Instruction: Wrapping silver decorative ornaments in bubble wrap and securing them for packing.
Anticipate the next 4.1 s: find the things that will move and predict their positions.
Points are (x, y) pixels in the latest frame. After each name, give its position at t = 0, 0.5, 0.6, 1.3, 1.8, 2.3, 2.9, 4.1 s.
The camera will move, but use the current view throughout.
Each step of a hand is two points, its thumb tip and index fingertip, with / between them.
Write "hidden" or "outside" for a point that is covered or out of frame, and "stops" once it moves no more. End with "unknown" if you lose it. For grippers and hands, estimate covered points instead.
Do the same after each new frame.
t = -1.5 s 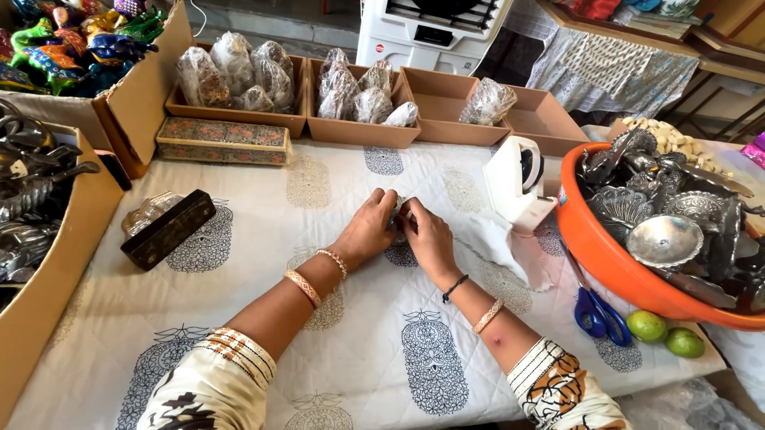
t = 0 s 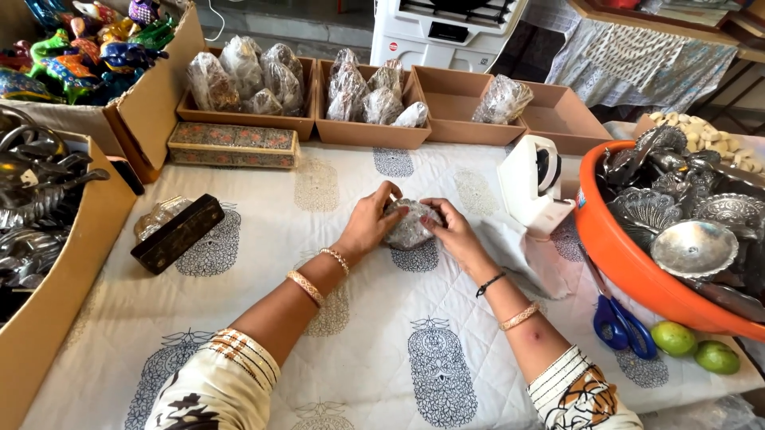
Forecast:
small bubble-wrapped silver ornament: (410, 225) (415, 226) (416, 226) (409, 225) (422, 209) (422, 223) (425, 218) (483, 50)
left hand: (406, 207)/(398, 199) (405, 215)/(399, 205) (405, 215)/(400, 205) (398, 207)/(391, 204) (418, 224)/(409, 195) (415, 229)/(416, 199) (419, 238)/(420, 199) (400, 224)/(405, 217)
right hand: (422, 221)/(420, 205) (422, 216)/(419, 211) (418, 215)/(417, 210) (415, 256)/(416, 221) (435, 212)/(429, 200) (442, 208)/(434, 202) (450, 203)/(446, 198) (488, 54)/(504, 46)

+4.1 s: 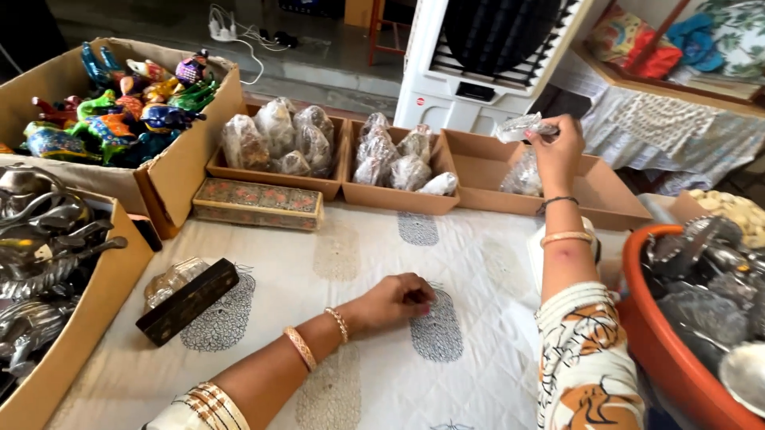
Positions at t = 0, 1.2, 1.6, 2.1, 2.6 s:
small bubble-wrapped silver ornament: (522, 128) (478, 178) stops
left hand: (427, 311)/(433, 302) (423, 315)/(431, 306) (427, 317)/(433, 308) (430, 319)/(435, 311) (440, 342)/(447, 310)
right hand: (527, 132)/(545, 126) (476, 183)/(484, 169) (484, 179)/(485, 154) (499, 162)/(506, 137) (545, 386)/(535, 346)

